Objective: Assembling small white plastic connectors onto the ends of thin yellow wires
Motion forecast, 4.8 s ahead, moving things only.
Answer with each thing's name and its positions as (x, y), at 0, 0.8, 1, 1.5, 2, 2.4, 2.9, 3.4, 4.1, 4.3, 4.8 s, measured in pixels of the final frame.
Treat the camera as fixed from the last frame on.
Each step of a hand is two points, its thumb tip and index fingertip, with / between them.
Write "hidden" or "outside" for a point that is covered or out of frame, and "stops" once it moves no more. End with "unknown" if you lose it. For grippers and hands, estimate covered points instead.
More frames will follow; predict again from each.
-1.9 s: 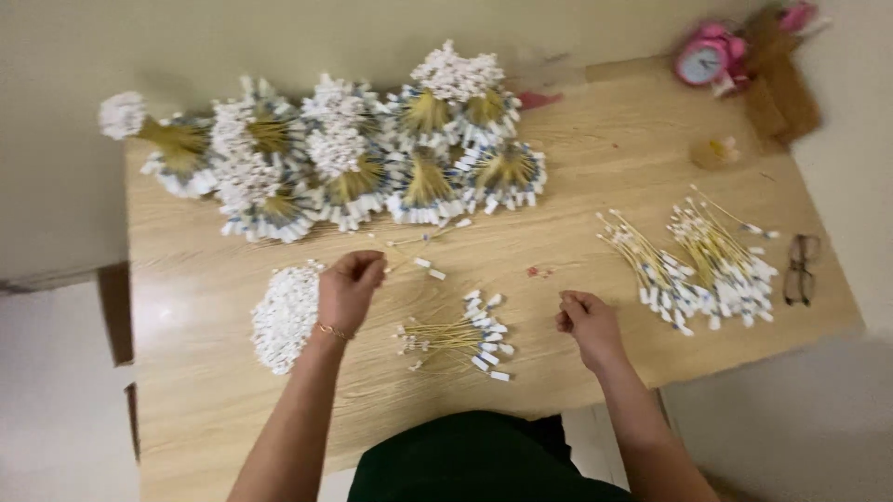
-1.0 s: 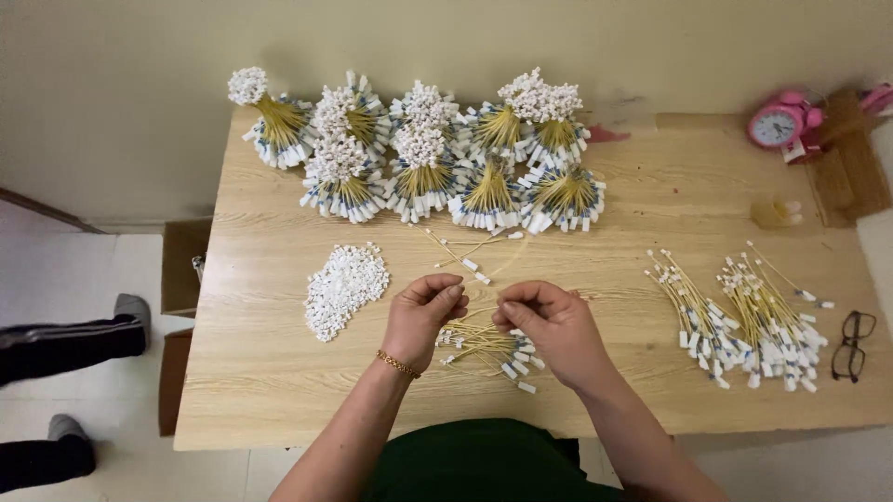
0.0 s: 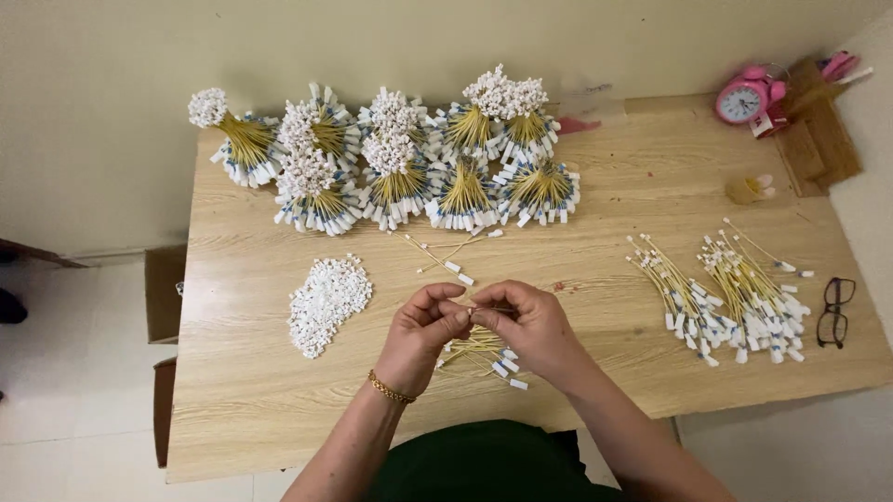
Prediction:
yellow wire with white connector: (492, 288) (474, 303) (473, 304) hidden hidden hidden hidden hidden hidden hidden hidden
yellow wire with white connector: (459, 248) (459, 248) (459, 248) (459, 248) (461, 244) (469, 287) (467, 299) (479, 305) stops
left hand: (468, 314)/(462, 290) (461, 336)/(457, 317) (442, 335)/(446, 315) (434, 248)/(432, 238) (431, 246)/(429, 241) (452, 269)/(451, 259) (445, 281)/(450, 274) (457, 295)/(457, 279) (467, 306)/(462, 281) (464, 303)/(458, 280) (462, 303)/(458, 275)
right hand: (474, 316)/(473, 301) (461, 340)/(459, 329) (453, 335)/(452, 328) (570, 299)/(578, 293) (566, 286)/(569, 289) (505, 294)/(507, 277) (488, 299)/(488, 291) (485, 301)/(485, 292) (475, 305)/(475, 297) (469, 306)/(468, 301) (481, 310)/(479, 299)

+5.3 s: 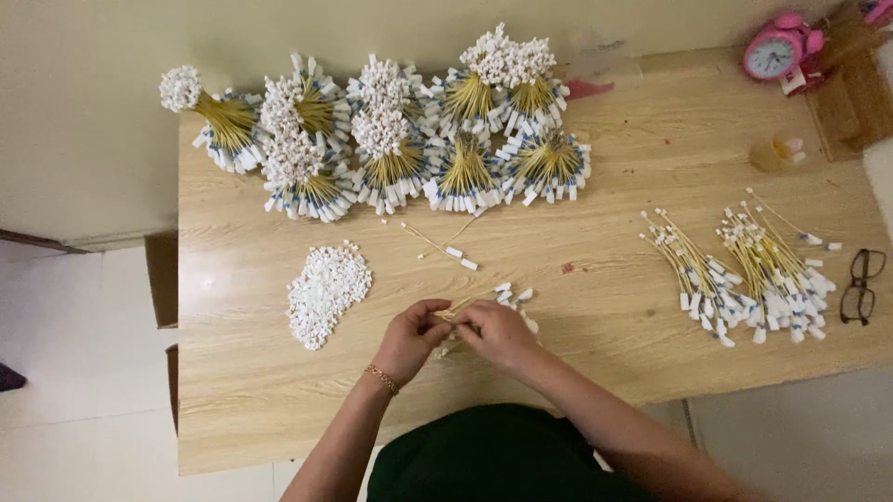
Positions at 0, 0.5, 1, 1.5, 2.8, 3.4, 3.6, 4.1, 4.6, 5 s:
yellow wire with white connector: (424, 240) (424, 240) (424, 241) (446, 257) (499, 272) (495, 306) (495, 307) (491, 312) stops
left hand: (449, 330)/(447, 307) (381, 229)/(383, 223) (381, 242)/(378, 240) (401, 250)/(398, 243) (465, 291)/(455, 267) (474, 306)/(467, 275) (477, 307)/(471, 276) (472, 308)/(468, 271) (470, 314)/(467, 278) (469, 320)/(467, 282)
right hand: (457, 327)/(456, 322) (591, 280)/(595, 271) (580, 272)/(584, 270) (586, 272)/(585, 274) (494, 291)/(493, 283) (479, 308)/(480, 304) (479, 310)/(485, 302) (482, 314)/(479, 309) (480, 323)/(478, 316) (477, 325)/(474, 320)

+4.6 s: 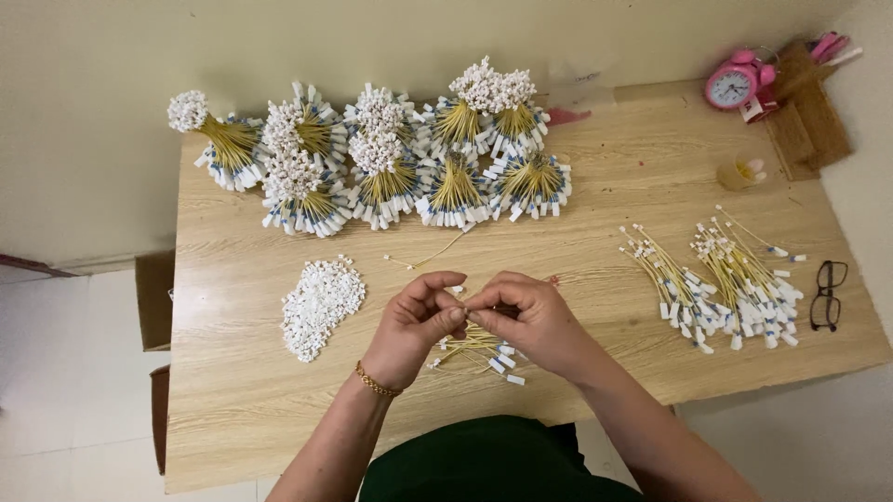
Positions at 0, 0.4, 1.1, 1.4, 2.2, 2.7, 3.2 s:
yellow wire with white connector: (421, 271) (421, 271) (421, 271) (421, 271) (421, 271) (426, 259) (452, 278)
left hand: (462, 312)/(460, 279) (462, 316)/(459, 282) (460, 313)/(460, 276) (463, 317)/(460, 280) (384, 275)/(388, 261) (384, 261)/(383, 258) (423, 288)/(422, 282)
right hand: (472, 318)/(470, 311) (469, 318)/(466, 313) (476, 317)/(469, 313) (479, 324)/(470, 319) (480, 317)/(470, 312) (557, 290)/(564, 286) (551, 293)/(556, 290)

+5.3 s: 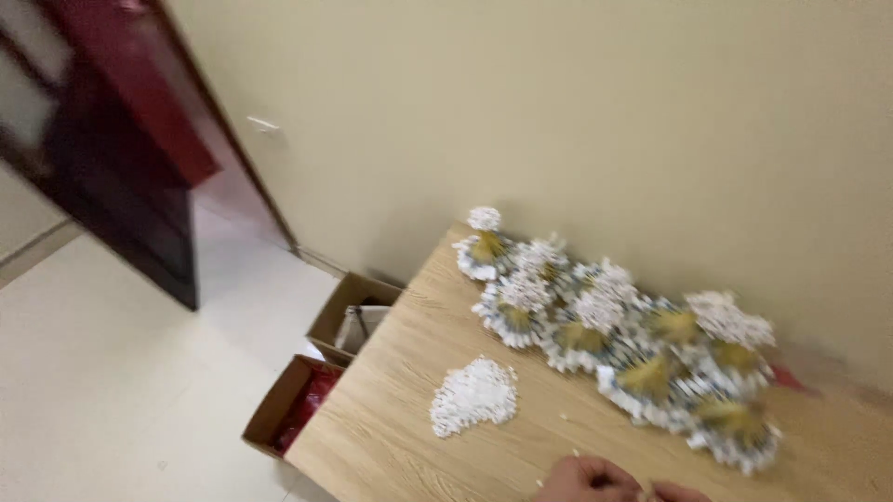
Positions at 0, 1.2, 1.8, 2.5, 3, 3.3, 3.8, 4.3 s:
yellow wire with white connector: hidden (646, 498) (644, 500) outside (636, 501) outside (594, 475) (588, 478)
left hand: (616, 475)/(621, 474) (632, 493)/(632, 468) (629, 490)/(630, 464) (625, 490)/(627, 464) (627, 488)/(629, 459) (615, 500)/(620, 471) (548, 433)/(553, 418) (551, 416)/(547, 411)

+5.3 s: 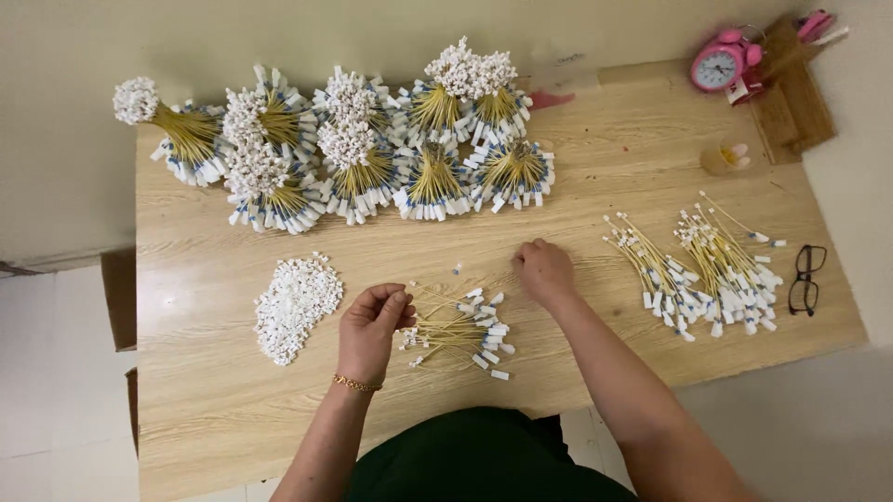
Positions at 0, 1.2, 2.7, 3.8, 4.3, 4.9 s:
yellow wire with white connector: (434, 286) (488, 270) (469, 298) (462, 277) hidden hidden
bunch of yellow wires with white connectors: (459, 332) (459, 332) (459, 332) (452, 325) (469, 310) (477, 290)
left hand: (401, 295)/(403, 289) (440, 298)/(434, 284) (449, 308)/(440, 277) (382, 334)/(382, 315) (399, 344)/(399, 324) (425, 337)/(414, 309)
right hand: (514, 261)/(520, 259) (459, 306)/(457, 291) (462, 309)/(458, 300) (449, 375)/(435, 292) (459, 312)/(461, 307) (469, 285)/(464, 289)

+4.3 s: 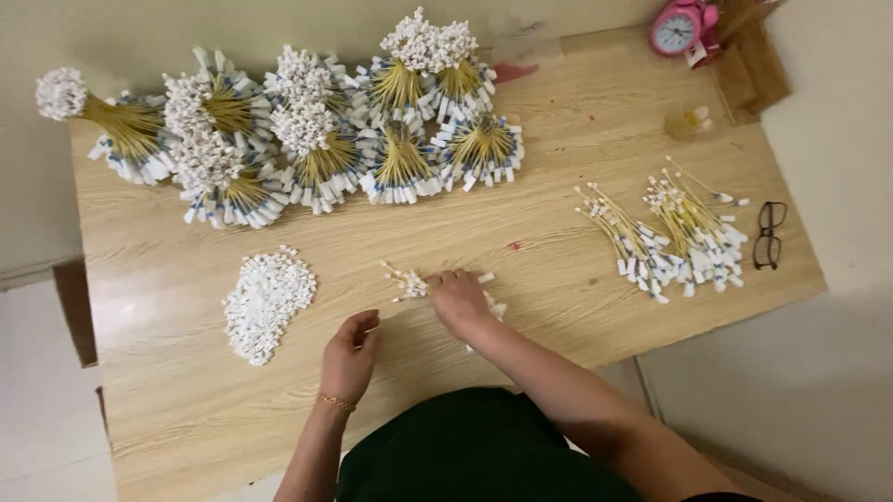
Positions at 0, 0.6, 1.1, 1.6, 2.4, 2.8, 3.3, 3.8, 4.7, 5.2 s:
bunch of yellow wires with white connectors: (446, 293) (451, 271) (431, 269) (428, 267) (406, 257) (413, 258) (419, 244) (413, 241) (436, 348) (368, 258)
left hand: (377, 333)/(374, 312) (402, 323)/(389, 296) (436, 310)/(401, 256) (420, 311)/(387, 261) (404, 293)/(368, 249) (411, 303)/(389, 255) (423, 284)/(373, 224) (444, 244)/(448, 225) (448, 290)/(462, 309) (316, 196)/(334, 197)
right hand: (436, 295)/(437, 290) (443, 267)/(438, 272) (415, 269)/(420, 247) (415, 260)/(420, 245) (390, 246)/(389, 221) (394, 248)/(399, 213) (403, 232)/(399, 211) (375, 228)/(387, 175) (406, 244)/(361, 252) (392, 259)/(402, 183)

